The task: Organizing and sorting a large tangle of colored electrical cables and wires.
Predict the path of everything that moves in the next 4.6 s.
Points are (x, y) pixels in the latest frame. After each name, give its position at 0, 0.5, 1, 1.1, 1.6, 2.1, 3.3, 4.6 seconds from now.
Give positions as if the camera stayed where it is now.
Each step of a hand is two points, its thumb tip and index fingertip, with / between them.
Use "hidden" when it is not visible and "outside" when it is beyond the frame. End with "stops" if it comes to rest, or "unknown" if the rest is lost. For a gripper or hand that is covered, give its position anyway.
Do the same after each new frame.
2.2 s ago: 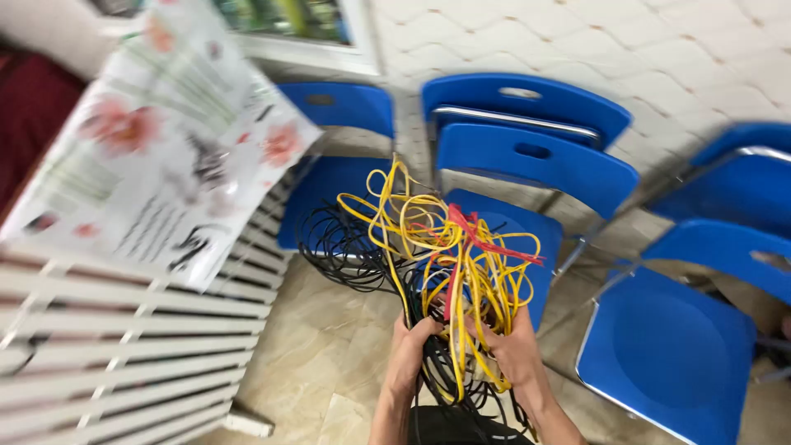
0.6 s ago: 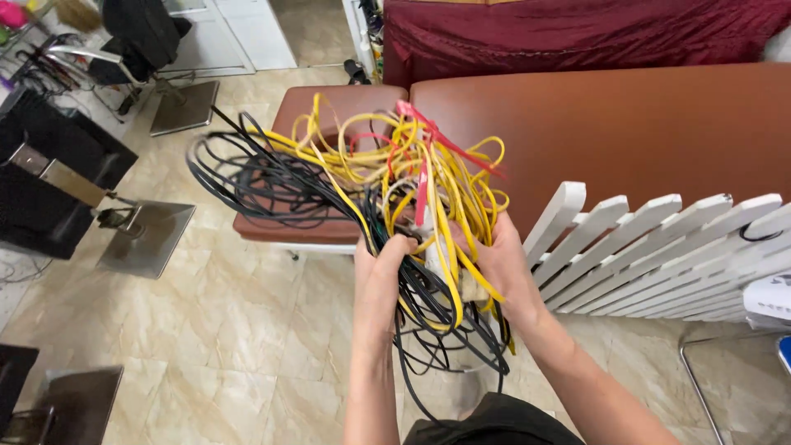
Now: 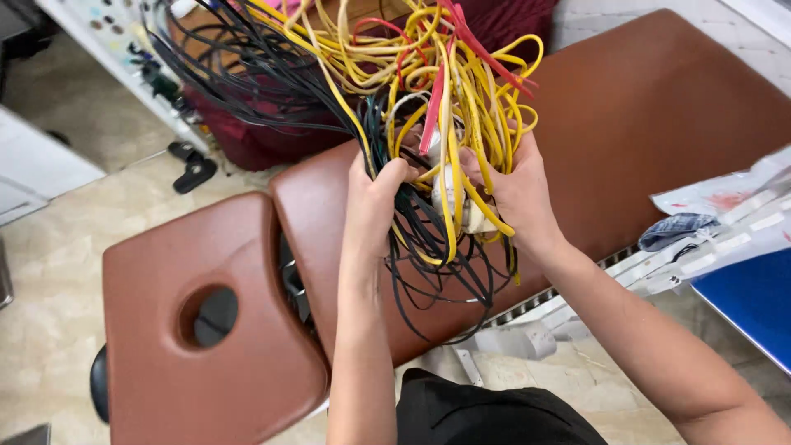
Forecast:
yellow and black cable bundle: (402, 117) (538, 59) (514, 92) (512, 93) (538, 46) (538, 46) hidden hidden
left hand: (407, 165)/(415, 139) (530, 77)/(521, 70) (493, 123)/(448, 134) (489, 115)/(446, 127) (502, 79)/(465, 65) (400, 212)/(353, 208) outside outside
right hand: (464, 152)/(482, 120) (584, 62)/(613, 43) (577, 105)/(586, 99) (573, 98)/(581, 97) (540, 66)/(537, 48) (440, 197)/(423, 161) outside outside

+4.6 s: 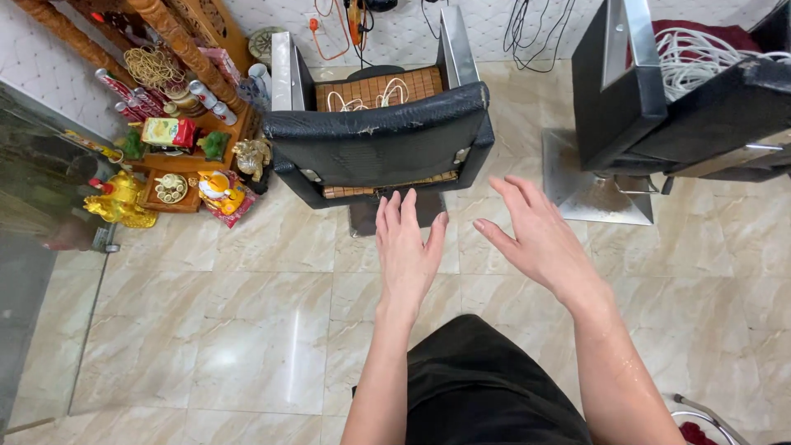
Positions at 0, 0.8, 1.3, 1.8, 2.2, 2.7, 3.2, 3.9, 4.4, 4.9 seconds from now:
white, red and yellow wire tangle: (371, 96) (371, 96) (371, 96) (494, 56) (501, 40) outside (464, 11) outside outside outside
left hand: (443, 219)/(410, 190) (439, 107)/(416, 94) (460, 146)/(433, 139) (473, 159)/(449, 153) (471, 154)/(468, 158) (441, 112)/(437, 112) (424, 95)/(415, 87) (684, 230)/(685, 228) outside outside
right hand: (478, 224)/(497, 179) (498, 122)/(511, 98) (504, 171)/(519, 171) (497, 173)/(501, 189) (508, 159)/(504, 164) (482, 99)/(478, 104) (476, 93)/(472, 90) (726, 328)/(722, 322) outside outside

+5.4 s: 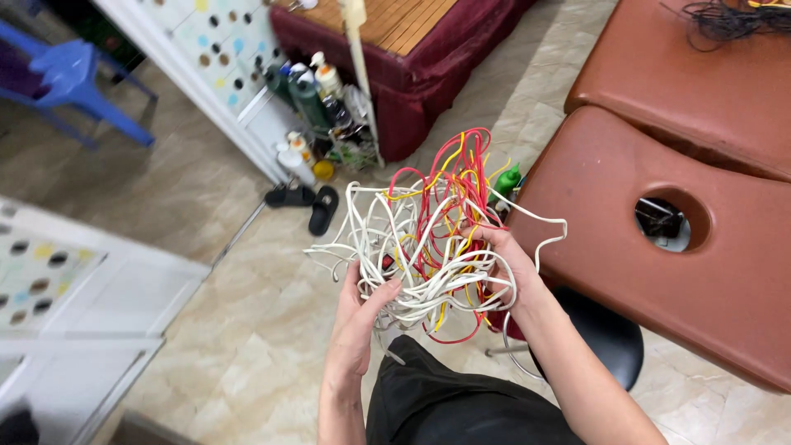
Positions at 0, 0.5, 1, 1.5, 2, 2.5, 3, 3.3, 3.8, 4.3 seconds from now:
white, red and yellow wire tangle: (433, 241) (448, 96) outside outside outside outside outside outside stops
left hand: (395, 282)/(381, 251) (401, 99)/(402, 77) outside outside outside outside outside outside outside outside
right hand: (469, 232)/(464, 227) (484, 94)/(483, 93) outside outside outside outside outside outside outside outside

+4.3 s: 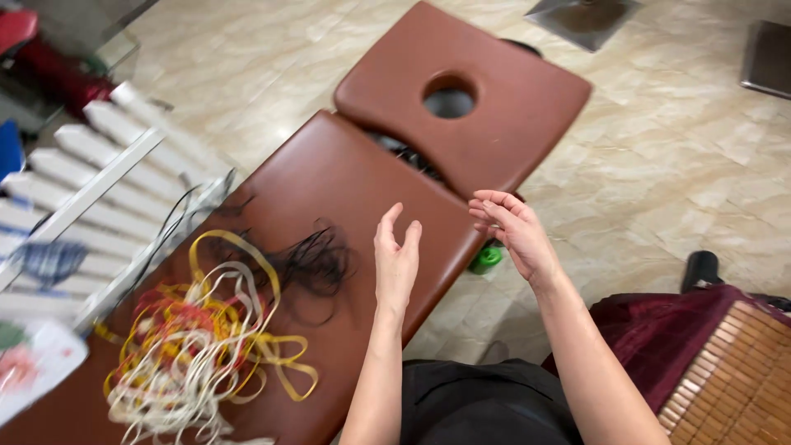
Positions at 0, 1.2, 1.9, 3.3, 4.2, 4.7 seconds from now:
left hand: (416, 224)/(399, 204) outside outside outside outside outside
right hand: (489, 203)/(478, 195) outside outside outside outside outside

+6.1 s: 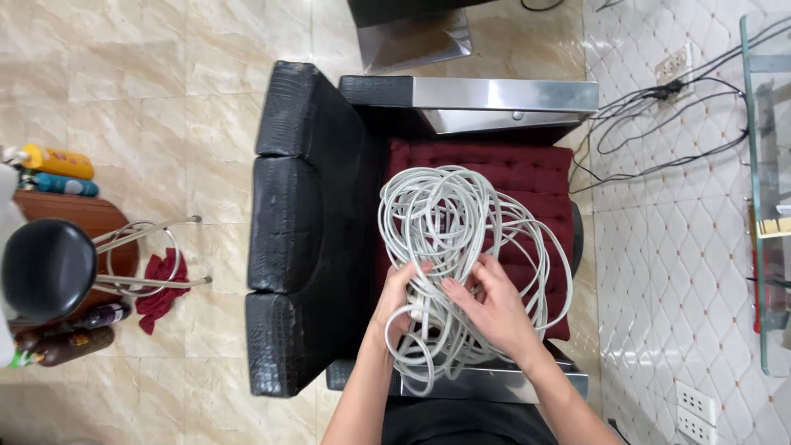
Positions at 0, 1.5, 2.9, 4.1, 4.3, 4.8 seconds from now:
thick gray-white cable coil: (445, 253) outside outside outside outside outside
left hand: (424, 265)/(435, 254) outside outside outside outside outside
right hand: (447, 286)/(456, 265) outside outside outside outside outside

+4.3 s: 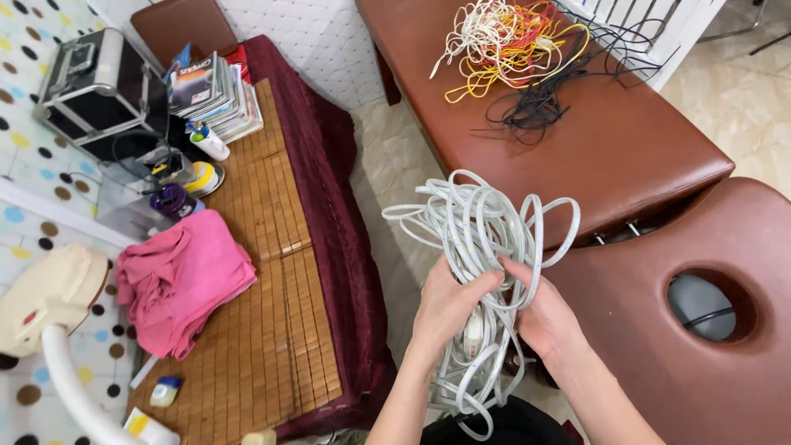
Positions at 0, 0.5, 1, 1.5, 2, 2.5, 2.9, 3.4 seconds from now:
thick gray-white cable coil: (482, 262) (471, 124) (461, 47) (458, 39) (475, 40) (486, 43) (487, 45) (489, 50)
left hand: (495, 277)/(487, 250) (472, 119)/(474, 113) (447, 32)/(452, 34) (445, 25)/(450, 31) (460, 23)/(468, 27) (471, 30)/(480, 33) (473, 31)/(481, 34) (478, 46)/(489, 44)
right hand: (508, 263)/(494, 256) (499, 140)/(490, 140) (483, 80)/(475, 86) (476, 67)/(469, 76) (492, 68)/(488, 76) (495, 68)/(490, 75) (502, 71)/(496, 78) (501, 75)/(498, 77)

